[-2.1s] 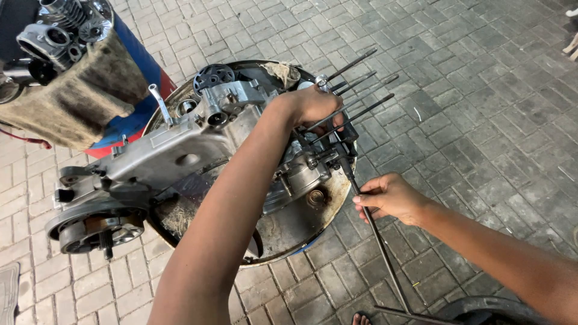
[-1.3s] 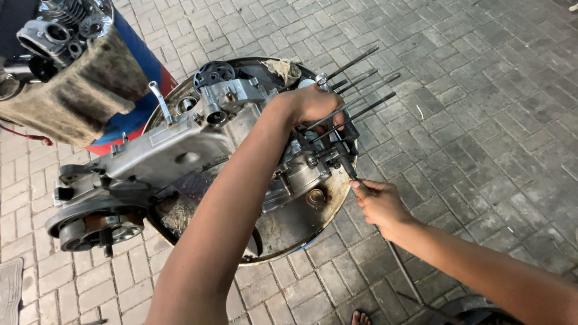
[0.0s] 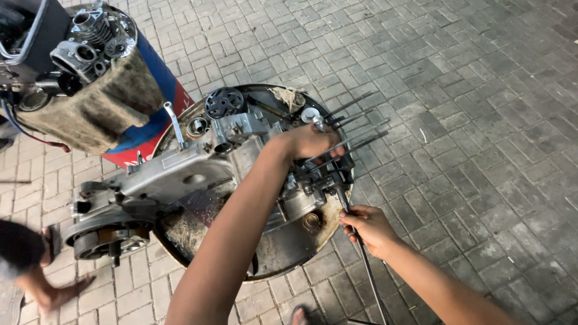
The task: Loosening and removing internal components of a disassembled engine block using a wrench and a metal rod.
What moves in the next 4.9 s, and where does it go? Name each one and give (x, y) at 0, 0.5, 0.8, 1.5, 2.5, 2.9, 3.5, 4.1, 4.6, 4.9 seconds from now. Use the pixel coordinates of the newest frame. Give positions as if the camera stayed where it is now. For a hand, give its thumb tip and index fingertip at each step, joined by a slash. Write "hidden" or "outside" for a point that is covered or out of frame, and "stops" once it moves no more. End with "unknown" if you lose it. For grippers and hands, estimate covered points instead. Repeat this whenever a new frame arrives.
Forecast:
black T-handle socket wrench: (363, 253) (365, 251) (377, 248) (359, 229) (440, 292) (436, 285) (435, 278) (369, 253) (367, 254) (364, 251)
silver engine crankcase with studs: (219, 169) (222, 166) (221, 166) (221, 161) (232, 152) (234, 147) (241, 144) (234, 153) (229, 157) (228, 156)
left hand: (337, 144)/(343, 154) (331, 139)/(336, 156) (332, 141)/(336, 156) (333, 135)/(335, 152) (339, 131)/(327, 144) (340, 132)/(342, 143) (339, 132)/(339, 148) (336, 134)/(327, 147) (336, 138)/(325, 147) (337, 139)/(327, 148)
right hand: (337, 215)/(340, 215) (343, 210)/(346, 217) (353, 217)/(356, 223) (338, 188)/(336, 194) (422, 286)/(423, 303) (420, 286)/(420, 302) (420, 282)/(422, 297) (368, 262)/(366, 283) (359, 254)/(362, 273) (358, 252)/(369, 275)

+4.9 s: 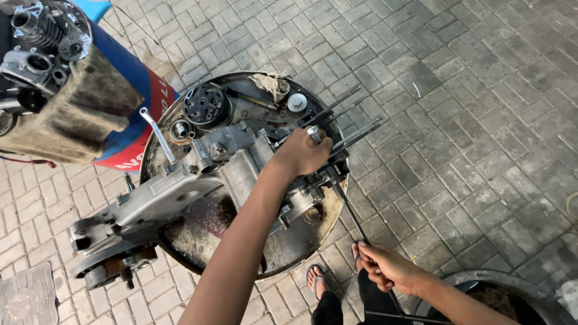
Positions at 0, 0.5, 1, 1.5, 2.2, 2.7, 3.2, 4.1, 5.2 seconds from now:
black T-handle socket wrench: (365, 239) (365, 237) (364, 241) (372, 244) (376, 244) (374, 235) (369, 237) (379, 237) (514, 149)
silver engine crankcase with studs: (218, 179) (218, 180) (217, 183) (218, 189) (213, 194) (212, 193) (210, 192) (218, 186) (248, 204)
chrome ring wrench: (314, 135) (317, 135) (316, 132) (314, 130) (313, 134) (313, 131) (316, 132) (306, 126) (411, 182)
left hand: (328, 143)/(319, 157) (328, 140)/(314, 152) (329, 137)/(319, 156) (325, 144)/(321, 153) (323, 144)/(315, 159) (324, 140)/(315, 155) (327, 143)/(325, 153) (330, 127)/(333, 145) (402, 204)/(393, 195)
right hand: (360, 241)/(372, 261) (359, 240)/(373, 258) (368, 244)/(361, 256) (368, 248)/(369, 255) (371, 275)/(378, 231) (380, 249)/(384, 235) (367, 251)/(379, 254) (380, 247)/(393, 260) (472, 165)/(463, 169)

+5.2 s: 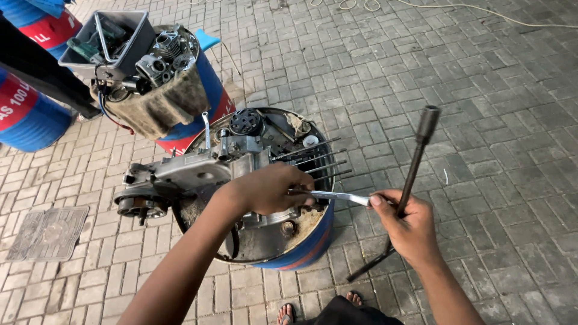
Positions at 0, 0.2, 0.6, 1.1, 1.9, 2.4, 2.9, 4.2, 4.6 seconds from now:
black T-handle socket wrench: (404, 199) (409, 199) (438, 243) (426, 250) (376, 249) (383, 258) (351, 254) (325, 262) (318, 269)
silver engine crankcase with studs: (228, 176) (228, 176) (232, 169) (233, 167) (220, 166) (232, 172) (229, 171) (215, 171) (214, 168)
left hand: (308, 199)/(311, 197) (283, 169)/(282, 170) (293, 157)/(294, 161) (295, 166)/(301, 164) (294, 173)/(294, 171) (285, 172)/(290, 176) (288, 171)/(289, 173) (285, 174)/(288, 176) (289, 180)/(286, 177)
right hand: (374, 201)/(372, 204) (391, 202)/(392, 211) (423, 247)/(424, 259) (412, 251)/(411, 262) (372, 259)/(368, 249) (380, 266)/(377, 262) (349, 256)/(345, 251) (323, 265)/(313, 268) (315, 280)/(309, 276)

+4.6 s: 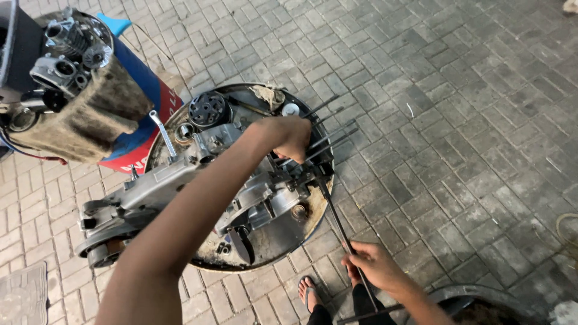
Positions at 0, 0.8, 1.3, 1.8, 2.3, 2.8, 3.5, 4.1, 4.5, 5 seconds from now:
black T-handle socket wrench: (348, 244) (354, 238) (349, 234) (349, 236) (350, 237) (349, 235) (348, 232) (362, 232) (357, 239) (344, 241)
left hand: (295, 161)/(293, 160) (290, 162)/(289, 162) (283, 161)/(282, 160) (282, 155)/(287, 151) (324, 169)/(292, 154) (287, 167)/(287, 157) (286, 168)/(284, 162) (286, 167)/(291, 153) (290, 171)/(296, 147) (292, 166)/(285, 156)
right hand: (349, 256)/(341, 253) (361, 245)/(345, 243) (355, 239)/(339, 239) (355, 243)/(340, 238) (356, 245)/(341, 241) (351, 243)/(340, 241) (353, 249)/(351, 234) (360, 240)/(370, 247) (356, 252)/(344, 235) (350, 293)/(335, 245)

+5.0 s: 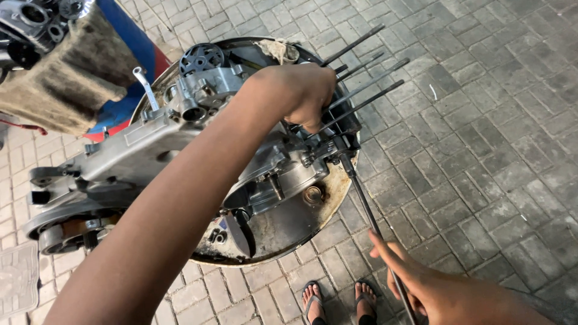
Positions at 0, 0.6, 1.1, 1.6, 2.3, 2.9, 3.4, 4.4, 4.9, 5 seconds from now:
black T-handle socket wrench: (377, 233) (382, 227) (381, 225) (377, 233) (390, 227) (385, 222) (394, 218) (378, 221) (384, 227) (384, 227)
left hand: (311, 129)/(302, 116) (308, 131)/(306, 116) (313, 131)/(313, 116) (311, 131)/(306, 110) (314, 134)/(303, 119) (313, 137)/(308, 122) (309, 136)/(299, 124) (308, 141)/(289, 120) (309, 140)/(295, 125) (308, 140)/(291, 120)
right hand: (388, 304)/(363, 237) (381, 216)/(374, 235) (372, 213)/(382, 234) (374, 232)/(356, 231) (394, 219)/(366, 223) (378, 219)/(365, 209) (379, 211)/(383, 229) (376, 229)/(363, 224) (387, 222)/(363, 217) (385, 221)/(364, 217)

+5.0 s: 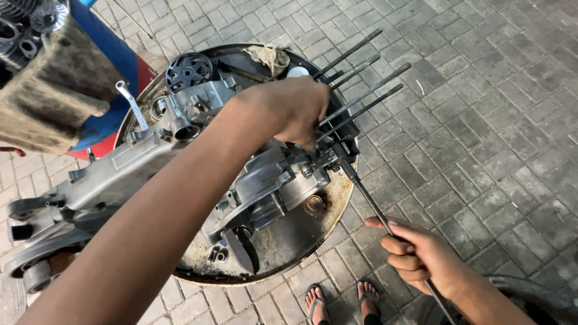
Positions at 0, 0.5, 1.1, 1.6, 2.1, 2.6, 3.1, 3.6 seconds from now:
black T-handle socket wrench: (391, 233) (388, 227) (395, 226) (393, 232) (386, 233) (397, 231) (391, 247) (385, 235)
left hand: (311, 151)/(294, 133) (313, 152)/(298, 130) (311, 150)/(293, 132) (310, 148)/(295, 133) (313, 148)/(296, 133) (311, 146)/(310, 131) (313, 150)/(311, 132) (313, 152)/(293, 134)
right hand: (392, 226)/(369, 224) (384, 226)/(366, 229) (385, 221)/(390, 210) (395, 228)/(369, 212) (377, 229)/(360, 214) (377, 217)/(365, 223) (378, 226)/(364, 216) (383, 229)/(378, 223)

